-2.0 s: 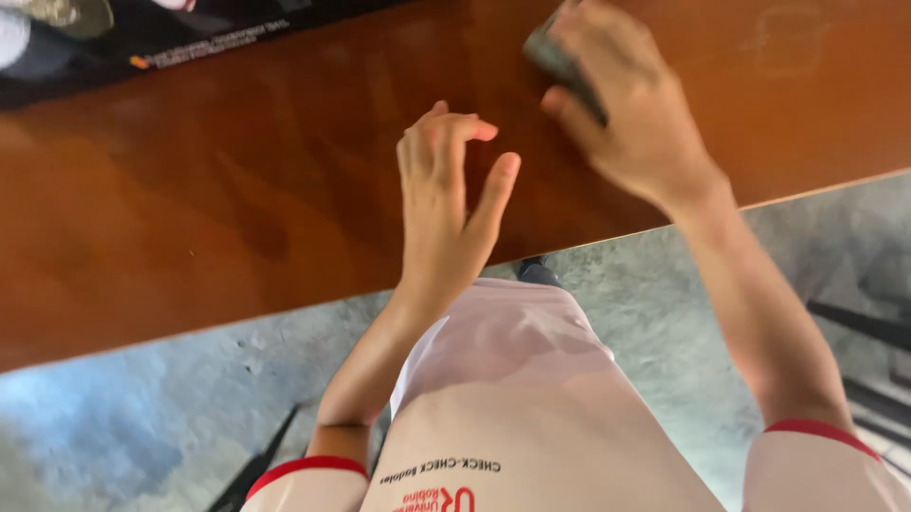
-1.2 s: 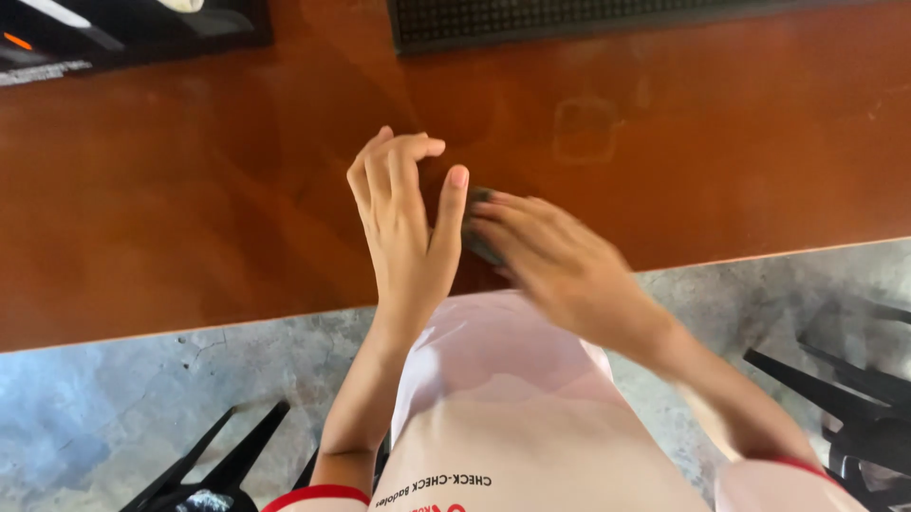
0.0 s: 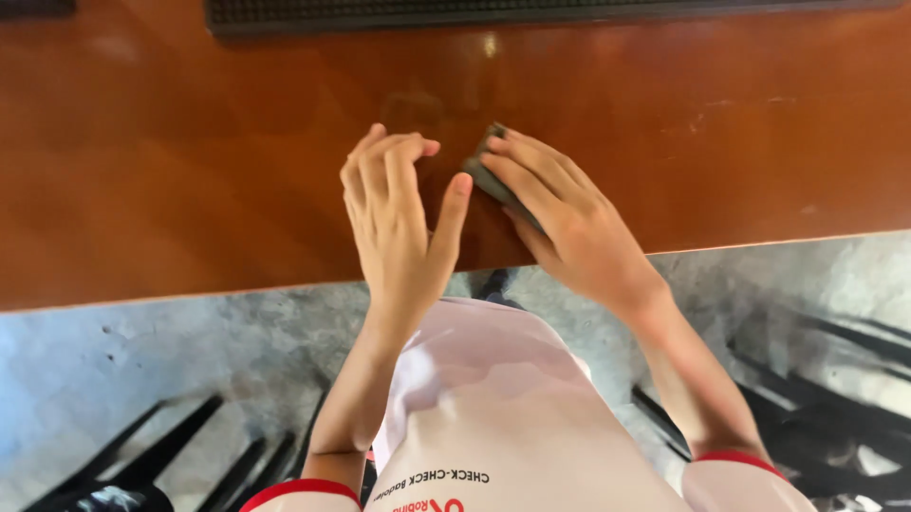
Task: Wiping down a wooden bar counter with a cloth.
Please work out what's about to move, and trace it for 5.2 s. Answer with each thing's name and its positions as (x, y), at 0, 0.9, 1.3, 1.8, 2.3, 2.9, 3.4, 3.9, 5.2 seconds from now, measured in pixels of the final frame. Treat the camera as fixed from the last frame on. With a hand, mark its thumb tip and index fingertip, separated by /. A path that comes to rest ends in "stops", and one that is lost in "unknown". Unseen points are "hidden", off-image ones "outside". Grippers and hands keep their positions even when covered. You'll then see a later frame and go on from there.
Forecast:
small dark grey cloth: (492, 174) (400, 109) (477, 88) (587, 106) (604, 201) (587, 210) (585, 196) hidden (753, 87)
left hand: (464, 175)/(427, 142) (441, 184)/(410, 145) (439, 172)/(405, 134) (482, 143)/(447, 106) (577, 139)/(550, 115) (578, 135)/(549, 107) (587, 128)/(551, 87) (772, 121)/(742, 84) (819, 105)/(794, 80)
right hand: (515, 207)/(493, 153) (435, 177)/(401, 126) (486, 130)/(489, 72) (609, 134)/(602, 83) (617, 221)/(609, 172) (612, 229)/(594, 188) (600, 210)/(583, 173) (710, 182)/(702, 140) (773, 127)/(773, 83)

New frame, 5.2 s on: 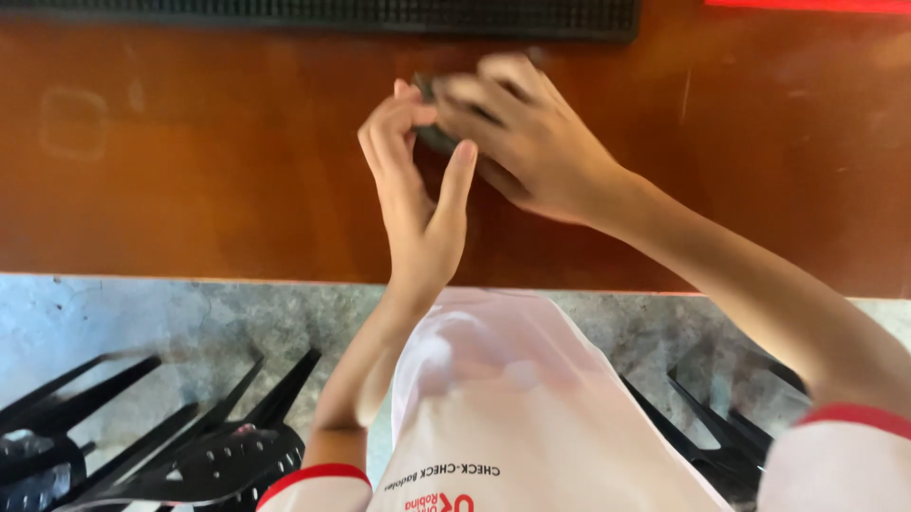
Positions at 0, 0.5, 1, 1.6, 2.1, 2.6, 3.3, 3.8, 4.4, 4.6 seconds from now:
small dark grey cloth: (434, 117) (623, 88) outside outside outside (657, 60) (687, 261) (719, 221) (759, 170) (901, 89)
left hand: (469, 145)/(432, 115) (544, 138)/(535, 93) (689, 114)/(716, 46) (738, 10)/outside (741, 4)/outside (704, 133)/(697, 60) (703, 195)/(689, 165) (695, 158)/(694, 160) (789, 109)/(780, 61) (782, 109)/(772, 64)
right hand: (479, 161)/(441, 115) (644, 127)/(620, 80) (664, 95)/outside outside outside (647, 180)/(647, 144) (707, 297)/(710, 260) (622, 286)/(613, 254) (782, 192)/(787, 145) (898, 140)/(910, 83)

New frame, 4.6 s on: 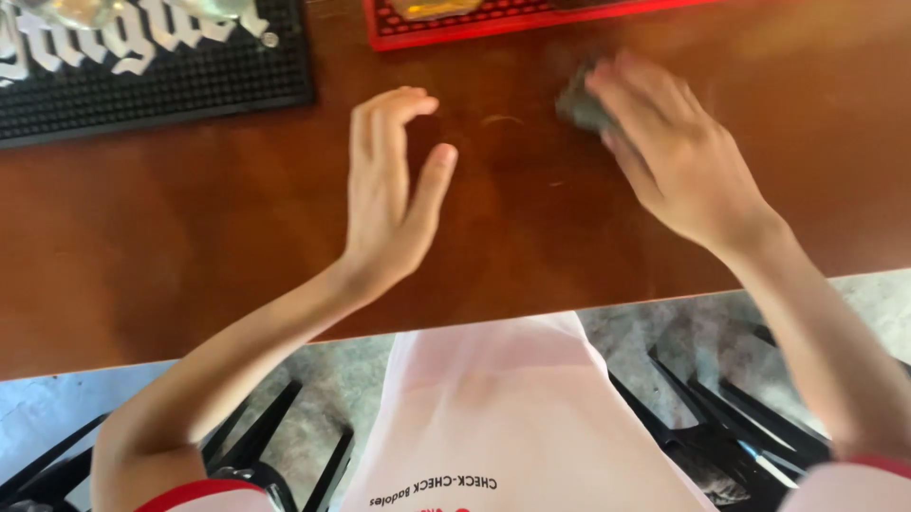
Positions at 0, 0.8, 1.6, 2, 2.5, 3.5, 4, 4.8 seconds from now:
small dark grey cloth: (584, 100) (653, 260) (673, 187) (588, 99) (689, 153) (880, 86) outside outside
left hand: (447, 146)/(426, 105) (673, 204)/(645, 181) (632, 156)/(615, 140) (632, 130)/(618, 104) (690, 125)/(685, 69) outside outside outside
right hand: (604, 146)/(583, 94) (685, 295)/(673, 265) (718, 201)/(687, 183) (616, 131)/(602, 97) (714, 177)/(689, 148) outside outside outside

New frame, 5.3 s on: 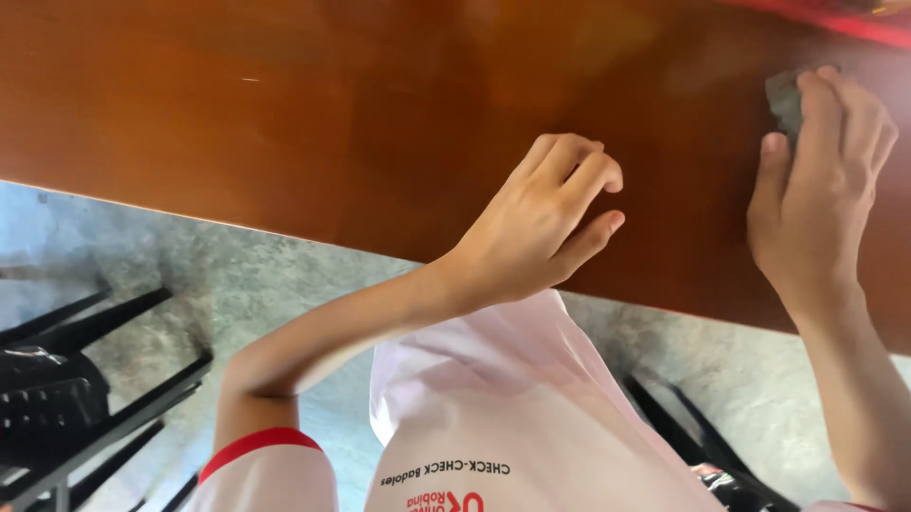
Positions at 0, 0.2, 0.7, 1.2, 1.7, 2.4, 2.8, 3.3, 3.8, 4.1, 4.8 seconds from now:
small dark grey cloth: (787, 104) (555, 138) (428, 111) (387, 144) (94, 39) hidden hidden (701, 221) (690, 242) outside (875, 230)
left hand: (615, 219)/(609, 190) (520, 221)/(512, 189) (399, 185)/(390, 181) (391, 173)/(374, 138) (95, 121)/(41, 70) outside (278, 157)/(298, 123) (638, 247)/(645, 197) (723, 257)/(734, 190) (763, 254)/(776, 186) (889, 275)/(908, 231)
right hand: (777, 135)/(790, 103) (563, 181)/(562, 124) (448, 155)/(427, 103) (391, 195)/(370, 145) (114, 128)/(75, 60) outside (262, 188)/(253, 139) (701, 265)/(709, 218) (678, 297)/(698, 260) (909, 218)/outside (877, 287)/(900, 233)

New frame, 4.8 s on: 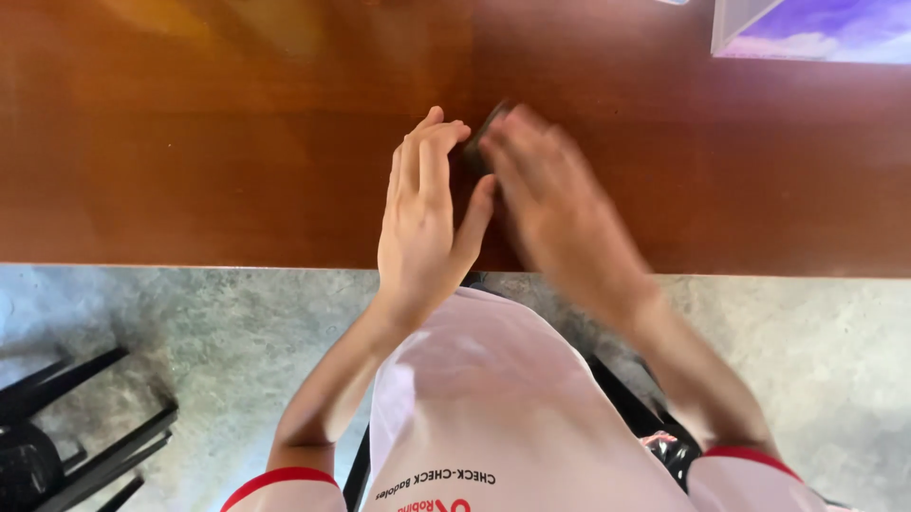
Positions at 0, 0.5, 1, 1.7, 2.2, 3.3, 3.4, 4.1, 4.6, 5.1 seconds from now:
small dark grey cloth: (485, 139) (526, 48) (493, 30) (598, 69) hidden (808, 41) (785, 44) (777, 177) (797, 148) outside
left hand: (485, 180)/(464, 130) (471, 170)/(450, 117) (522, 73)/(515, 15) (605, 64)/(603, 16) (614, 150)/(606, 105) (759, 152)/(748, 93) (767, 140)/(756, 85) (809, 140)/(790, 99) (837, 172)/(817, 125) outside
right hand: (526, 198)/(498, 137) (547, 88)/(531, 14) (517, 53)/outside (627, 122)/(606, 74) (591, 186)/(594, 138) (802, 79)/outside (791, 88)/(817, 1) (784, 236)/(777, 200) (785, 217)/(808, 169) outside

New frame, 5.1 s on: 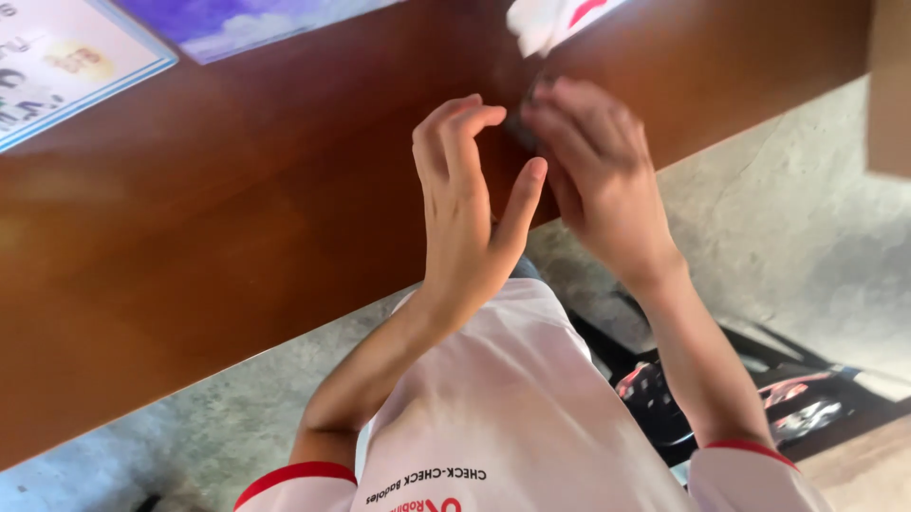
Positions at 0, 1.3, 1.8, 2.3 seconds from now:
small dark grey cloth: (525, 121) (483, 112) (502, 21) (627, 67)
left hand: (541, 166)/(497, 121) (512, 125)/(495, 101) (620, 60)/(595, 35) (678, 34)/(652, 3)
right hand: (565, 144)/(547, 110) (517, 129)/(487, 50) (567, 65)/(526, 4) (668, 118)/(644, 56)

